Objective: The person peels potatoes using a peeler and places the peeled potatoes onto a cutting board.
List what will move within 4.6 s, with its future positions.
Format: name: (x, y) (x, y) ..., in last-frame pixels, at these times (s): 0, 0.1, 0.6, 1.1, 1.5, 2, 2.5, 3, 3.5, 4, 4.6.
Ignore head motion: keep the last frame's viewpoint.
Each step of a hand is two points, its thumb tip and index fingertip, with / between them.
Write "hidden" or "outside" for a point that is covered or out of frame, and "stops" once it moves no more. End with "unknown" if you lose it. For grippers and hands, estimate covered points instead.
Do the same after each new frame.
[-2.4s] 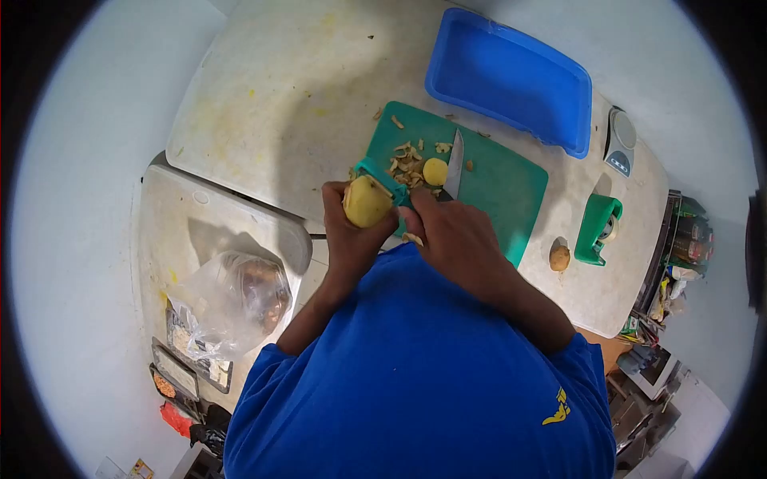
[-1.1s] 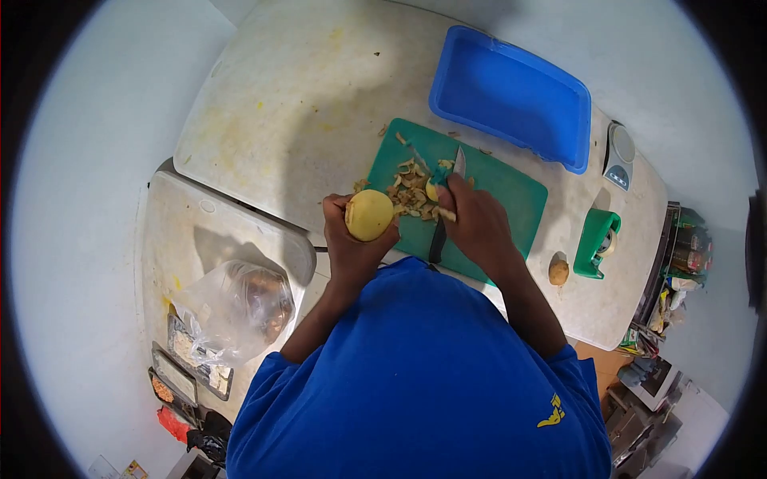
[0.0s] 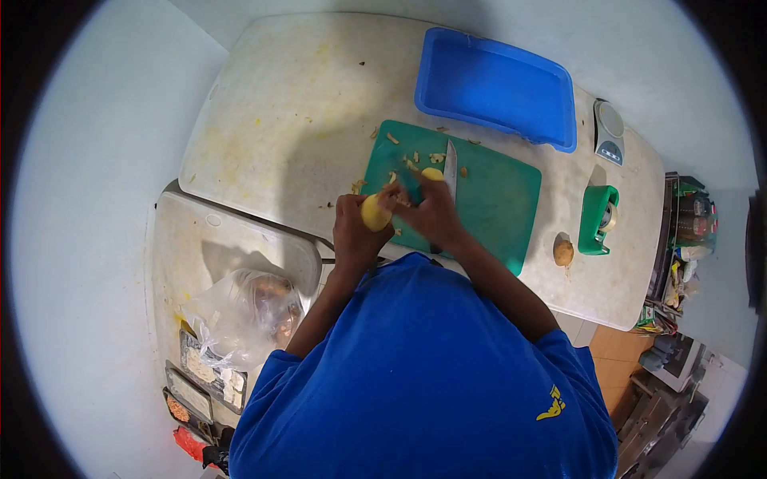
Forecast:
peeled yellow potato: (375, 212) (367, 211) (367, 197) (350, 211) (373, 214) (452, 179) (397, 155) (397, 196) (461, 169) stops
teal vegetable peeler: (412, 183) (434, 148) (410, 174) (403, 183) (511, 210) (579, 268) (461, 208) (451, 195) (498, 218) (508, 225) (578, 244)
black-handled kitchen knife: (449, 180) (449, 180) (449, 180) (449, 180) (449, 180) (449, 180) (449, 180) (456, 191) (499, 206) (501, 211) (495, 208)
left hand: (390, 222)/(365, 200) (385, 218)/(364, 197) (343, 200)/(371, 187) (328, 207)/(356, 195) (386, 224)/(372, 201) (456, 194)/(449, 160) (415, 163)/(386, 150) (411, 209)/(390, 183) (462, 184)/(456, 154) (463, 185)/(455, 154) (523, 224)/(518, 205)
right hand: (382, 203)/(391, 186) (397, 174)/(408, 172) (409, 188)/(416, 189) (404, 199)/(411, 196) (506, 221)/(509, 226) (567, 267)/(570, 273) (450, 231)/(468, 220) (435, 221)/(453, 211) (483, 237)/(497, 232) (489, 240)/(504, 237) (554, 252)/(568, 250)

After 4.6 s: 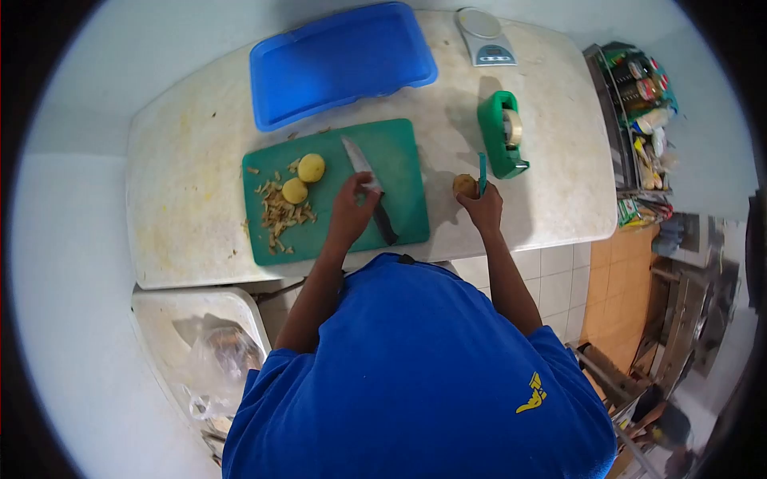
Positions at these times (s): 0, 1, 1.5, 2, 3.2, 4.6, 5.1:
brown-skinned potato: (465, 187) (238, 250) (233, 276) (241, 281) (252, 271) stops
teal vegetable peeler: (483, 174) (240, 249) (236, 270) (256, 232) (251, 266) (248, 281) (246, 271)
left hand: (378, 192)/(370, 173) (216, 258)/(229, 239) (228, 286)/(226, 262) (246, 302)/(228, 265) (268, 288)/(243, 252) (263, 286)/(251, 260) (263, 283)/(244, 259)
right hand: (456, 196)/(474, 186) (245, 260)/(261, 256) (242, 276)/(257, 266) (264, 245)/(282, 242) (261, 276)/(275, 266) (256, 288)/(270, 275) (253, 280)/(268, 267)

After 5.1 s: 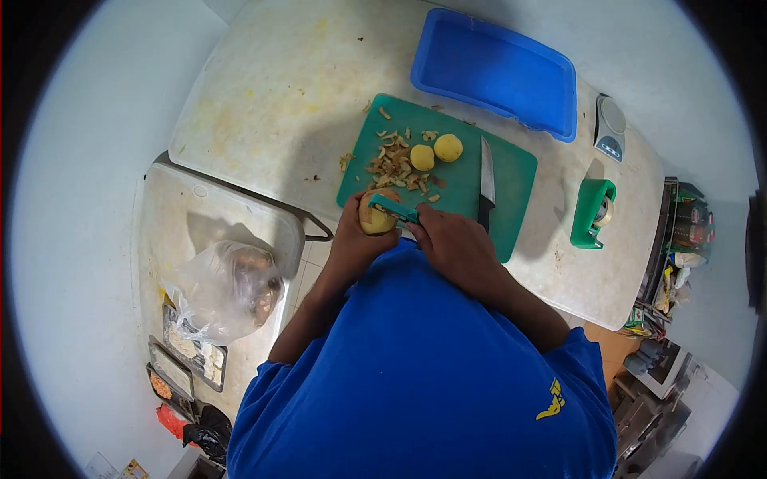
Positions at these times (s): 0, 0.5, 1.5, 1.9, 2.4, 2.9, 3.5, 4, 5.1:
brown-skinned potato: (379, 212) (378, 210) (387, 215) (371, 216) (358, 211) (367, 213) (372, 219) (369, 235) (370, 236)
teal vegetable peeler: (399, 211) (401, 190) (422, 180) (416, 140) (407, 169) (396, 202) (386, 231) (384, 244) (385, 245)
left hand: (399, 231)/(376, 195) (397, 231)/(374, 193) (407, 238)/(385, 186) (392, 241)/(370, 194) (378, 233)/(355, 191) (384, 237)/(375, 196) (386, 244)/(386, 210) (385, 268)/(379, 220) (387, 257)/(379, 222)
right hand: (412, 225)/(425, 220) (408, 205)/(423, 202) (401, 204)/(405, 193) (399, 156)/(405, 160) (406, 186)/(413, 194) (411, 222)/(413, 206) (406, 248)/(407, 230) (406, 261)/(408, 241) (405, 264)/(406, 246)

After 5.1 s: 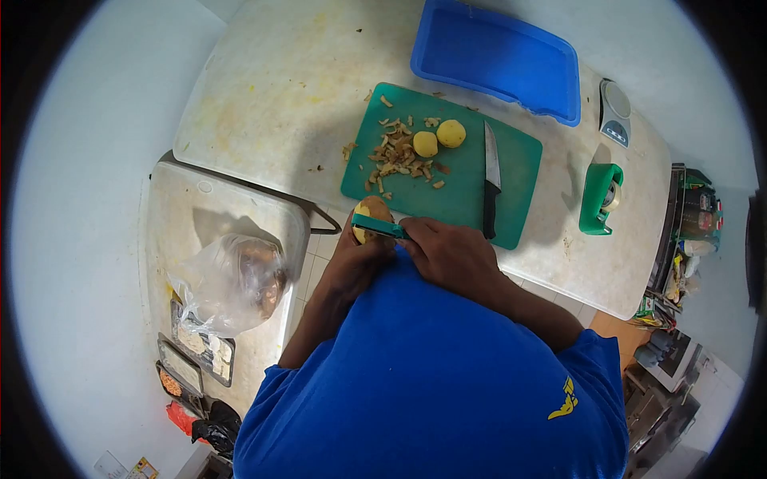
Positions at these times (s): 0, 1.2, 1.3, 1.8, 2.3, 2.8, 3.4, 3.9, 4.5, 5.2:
brown-skinned potato: (372, 220) (382, 232) (382, 231) (380, 226) (382, 239) (381, 215) (358, 199) (363, 204) (374, 218) (363, 201)
teal vegetable peeler: (386, 228) (396, 217) (395, 217) (392, 219) (396, 209) (423, 152) (382, 146) (374, 202) (405, 173) (417, 159)
left hand: (389, 241)/(381, 206) (400, 265)/(394, 209) (401, 259)/(390, 204) (403, 251)/(385, 198) (402, 267)/(387, 212) (403, 244)/(389, 188) (384, 218)/(355, 177) (382, 220)/(363, 188) (392, 239)/(369, 189) (386, 221)/(364, 182)
right hand: (407, 247)/(408, 229) (414, 235)/(418, 221) (411, 238)/(415, 222) (407, 237)/(413, 219) (413, 228)/(419, 215) (402, 187)/(415, 165) (392, 158)/(402, 158) (385, 214)/(399, 208) (412, 186)/(425, 192) (428, 175)/(440, 180)

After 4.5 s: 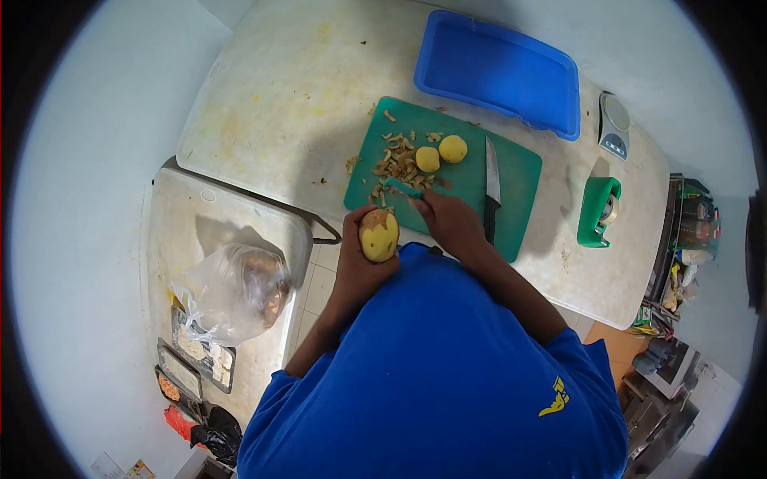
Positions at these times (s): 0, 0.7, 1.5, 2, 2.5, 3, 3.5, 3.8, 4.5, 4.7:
brown-skinned potato: (379, 235) (367, 218) (368, 215) (374, 223) (376, 221) (378, 222) (370, 215) (371, 212) (371, 217) (364, 215)
teal vegetable peeler: (409, 190) (421, 177) (388, 221) (424, 180) (394, 210) (419, 173) (432, 162) (393, 205) (423, 172) (431, 163)
left hand: (395, 255)/(374, 207) (390, 238)/(368, 199) (389, 234)/(370, 199) (390, 245)/(370, 194) (391, 242)/(370, 198) (394, 245)/(373, 201) (389, 236)/(362, 195) (392, 229)/(358, 192) (391, 234)/(361, 198) (385, 230)/(351, 195)
right hand: (415, 203)/(427, 209) (431, 193)/(442, 198) (402, 232)/(410, 223) (436, 196)/(447, 200) (411, 223)/(424, 222) (417, 193)/(433, 191) (421, 179)/(432, 177) (406, 217)/(419, 216) (430, 185)/(445, 191) (430, 176)/(443, 182)

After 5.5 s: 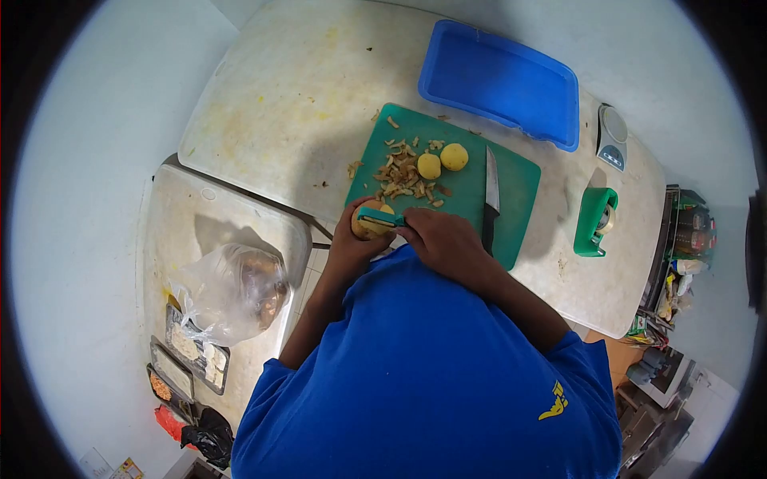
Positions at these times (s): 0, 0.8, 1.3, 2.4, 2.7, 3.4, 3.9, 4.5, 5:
brown-skinned potato: (373, 220) (385, 237) (377, 216) (373, 217) (375, 217) (385, 220) (365, 206) (375, 209) (379, 218)
teal vegetable peeler: (387, 219) (426, 199) (405, 195) (403, 206) (394, 215) (431, 169) (439, 187) (411, 195) (389, 222)
left hand: (394, 235)/(375, 199) (405, 255)/(382, 207) (403, 238)/(371, 194) (397, 232)/(370, 200) (397, 231)/(371, 203) (407, 238)/(371, 197) (362, 224)/(366, 188) (386, 225)/(387, 193) (399, 240)/(387, 200)
right hand: (401, 231)/(413, 226) (433, 212)/(444, 214) (416, 204)/(426, 207) (413, 216)/(425, 217) (405, 225)/(417, 222) (433, 182)/(437, 196) (443, 199)/(453, 202) (418, 210)/(431, 204) (404, 236)/(414, 229)

